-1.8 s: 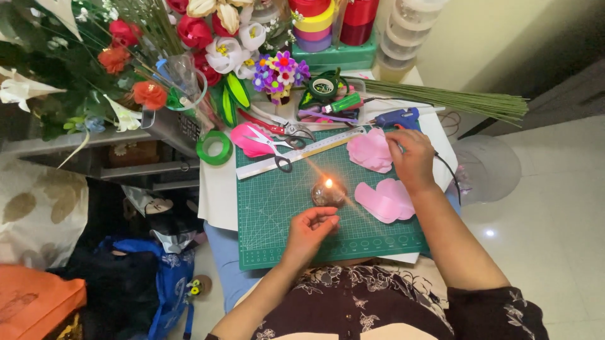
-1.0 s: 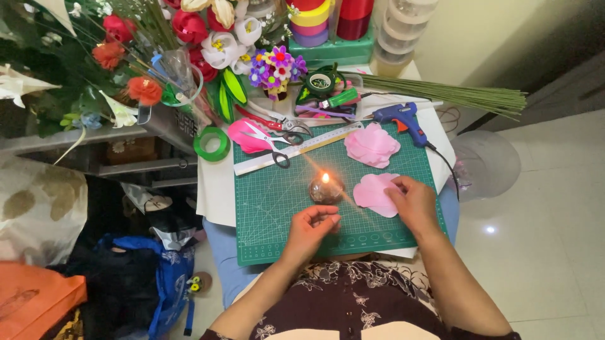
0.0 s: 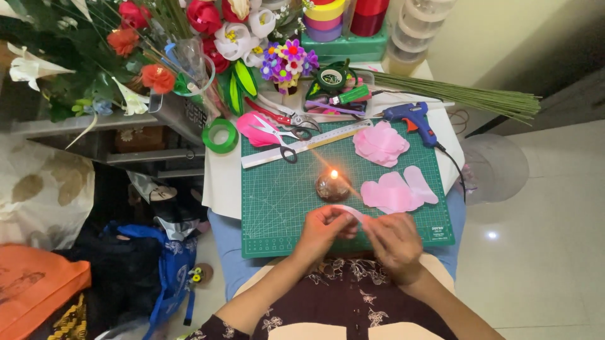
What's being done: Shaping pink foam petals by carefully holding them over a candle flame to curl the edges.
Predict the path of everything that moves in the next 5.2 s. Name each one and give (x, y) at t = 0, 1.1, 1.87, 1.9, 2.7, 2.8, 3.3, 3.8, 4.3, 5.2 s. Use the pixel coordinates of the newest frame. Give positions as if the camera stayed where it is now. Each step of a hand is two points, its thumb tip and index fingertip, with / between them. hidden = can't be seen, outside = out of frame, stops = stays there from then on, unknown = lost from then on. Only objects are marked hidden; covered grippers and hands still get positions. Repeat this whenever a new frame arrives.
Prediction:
pink oblong petal: (349, 211) (345, 204) (345, 201) (344, 201) (334, 204) (333, 204) (328, 199) (338, 204) (348, 212) (339, 236)
left hand: (351, 215)/(355, 216) (346, 193)/(343, 192) (345, 192)/(342, 192) (345, 191)/(342, 192) (335, 194)/(329, 192) (333, 195)/(328, 193) (328, 194)/(325, 194) (338, 197)/(333, 197) (348, 206)/(343, 203) (339, 206)/(341, 207)
right hand: (366, 228)/(368, 220) (351, 193)/(354, 197) (349, 191)/(351, 194) (349, 190)/(351, 194) (339, 194)/(344, 195) (338, 193)/(341, 195) (336, 187)/(338, 194) (342, 192)/(346, 195) (347, 192)/(351, 186) (339, 210)/(339, 207)

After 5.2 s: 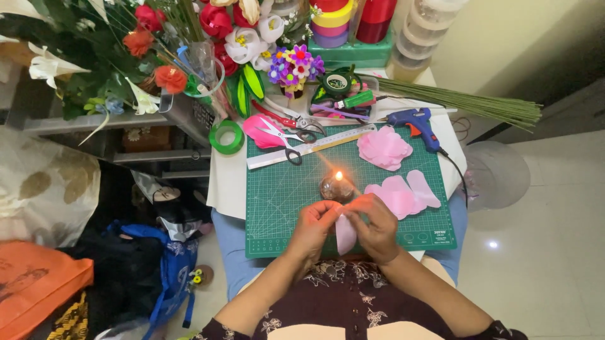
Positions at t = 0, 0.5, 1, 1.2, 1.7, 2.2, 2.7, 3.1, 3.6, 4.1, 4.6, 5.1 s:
pink oblong petal: (345, 232) (345, 218) (341, 215) (339, 213) (337, 204) (341, 206) (349, 204) (353, 199) (349, 202) (339, 208) (340, 220) (339, 236)
left hand: (343, 207)/(344, 208) (337, 220)/(331, 198) (340, 209)/(338, 204) (340, 206)/(335, 201) (332, 193)/(331, 193) (338, 198)/(337, 200) (347, 196)/(344, 196) (348, 197)/(345, 195) (346, 200)/(343, 197) (335, 196)/(334, 194) (339, 203)/(340, 205) (339, 207)/(340, 210)
right hand: (343, 210)/(343, 207) (358, 221)/(361, 217) (342, 209)/(343, 204) (339, 204)/(342, 198) (337, 192)/(340, 190) (341, 193)/(345, 193) (351, 191)/(355, 191) (356, 186)/(359, 185) (352, 190)/(356, 188) (342, 198)/(345, 196) (341, 202)/(341, 201) (339, 209)/(338, 208)

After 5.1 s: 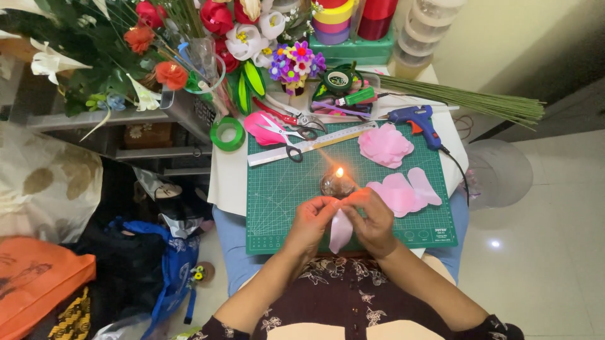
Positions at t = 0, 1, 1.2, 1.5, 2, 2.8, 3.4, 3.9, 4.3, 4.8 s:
pink oblong petal: (340, 229) (391, 140) stops
pink oblong petal: hidden hidden (395, 189) (395, 189) (396, 190) (344, 218) (341, 204) (340, 199) (341, 197) (349, 197)
left hand: (340, 202)/(342, 205) (341, 211)/(338, 198) (336, 211)/(334, 199) (337, 211)/(336, 201) (341, 213)/(339, 202) (353, 212)/(351, 211) (335, 196)/(333, 193) (333, 191)/(332, 194) (333, 190)/(331, 192) (341, 190)/(339, 191)
right hand: (340, 204)/(340, 202) (408, 147)/(406, 140) (390, 143)/(388, 143) (394, 190)/(391, 185) (398, 192)/(395, 187) (350, 216)/(348, 203) (341, 193)/(343, 188) (338, 185)/(341, 187) (340, 183)/(342, 186) (348, 186)/(352, 185)

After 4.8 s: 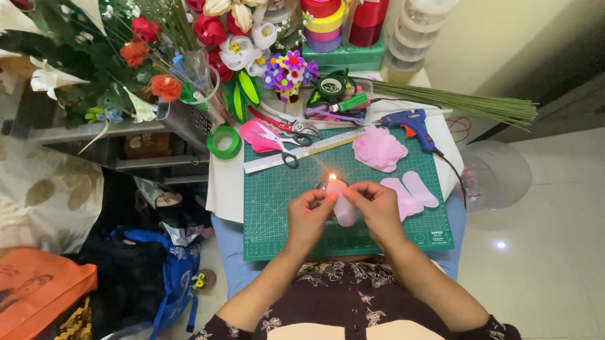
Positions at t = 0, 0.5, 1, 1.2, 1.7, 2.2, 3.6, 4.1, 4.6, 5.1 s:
pink oblong petal: (342, 202) (348, 196) (348, 196) (345, 199) (335, 201) (335, 220) (346, 214) (345, 206) (345, 198) (339, 202)
left hand: (335, 195)/(333, 196) (345, 198)/(340, 195) (344, 201)/(339, 196) (342, 201)/(337, 197) (330, 200)/(327, 197) (337, 211)/(333, 206) (352, 236)/(345, 209) (341, 196)/(340, 197) (343, 191)/(341, 192) (337, 196)/(335, 196)
right hand: (342, 191)/(346, 190) (348, 185)/(351, 184) (348, 185)/(351, 184) (346, 189)/(350, 188) (336, 189)/(339, 192) (333, 202)/(335, 196) (347, 210)/(350, 207) (347, 197)/(349, 197) (346, 186)/(348, 186) (341, 191)/(343, 191)

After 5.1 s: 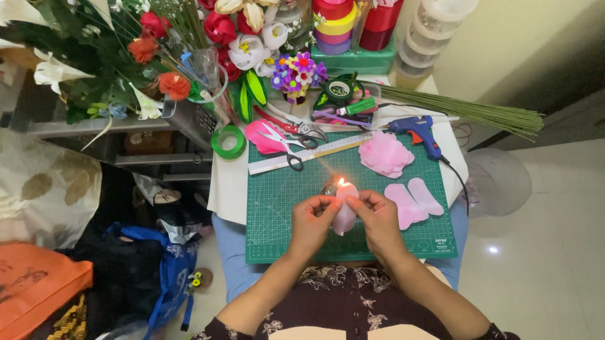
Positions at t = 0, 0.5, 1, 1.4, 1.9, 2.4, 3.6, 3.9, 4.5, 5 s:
pink oblong petal: (345, 209) (338, 211) (334, 205) (339, 206) (348, 210) (345, 223) (346, 227) (353, 225) (386, 151) (387, 153)
left hand: (342, 202)/(340, 201) (335, 200)/(333, 200) (328, 197)/(328, 197) (334, 198)/(333, 198) (343, 201)/(342, 201) (347, 210)/(346, 210) (343, 220)/(337, 207) (338, 216)/(337, 214) (337, 217)/(338, 213) (342, 221)/(342, 217)
right hand: (345, 197)/(347, 197) (338, 199)/(339, 200) (338, 197)/(339, 199) (343, 199)/(345, 200) (349, 204)/(352, 203) (343, 210)/(347, 203) (344, 229)/(345, 226) (361, 224)/(361, 219) (396, 148)/(396, 149) (377, 222)/(380, 212)

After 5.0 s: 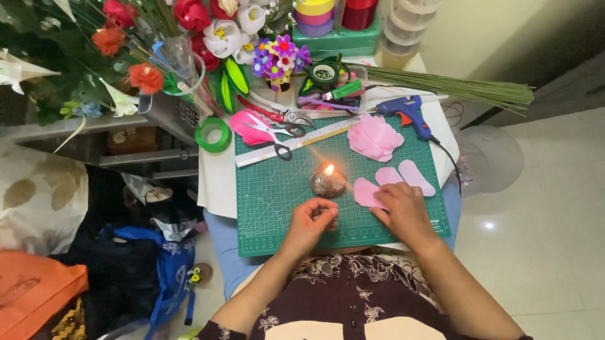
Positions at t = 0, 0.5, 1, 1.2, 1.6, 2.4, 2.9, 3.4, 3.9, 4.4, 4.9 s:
pink oblong petal: (373, 195) (381, 195) (349, 212) (337, 210) (330, 196) (337, 195) (343, 193) (350, 186) (347, 186) (332, 198) (334, 218)
left hand: (335, 210)/(336, 206) (334, 210)/(334, 207) (347, 212)/(342, 203) (336, 206)/(331, 202) (327, 195)/(325, 194) (332, 194)/(329, 195) (337, 192)/(335, 191) (343, 191)/(341, 189) (339, 194)/(337, 190) (329, 196)/(326, 193) (333, 201)/(333, 201)
right hand: (372, 209)/(374, 198) (376, 202)/(379, 205) (351, 216)/(353, 208) (338, 205)/(339, 199) (332, 188)/(333, 187) (335, 186)/(338, 187) (343, 185)/(345, 184) (350, 176)/(353, 175) (346, 180)/(350, 178) (331, 196)/(336, 190) (336, 200)/(337, 198)

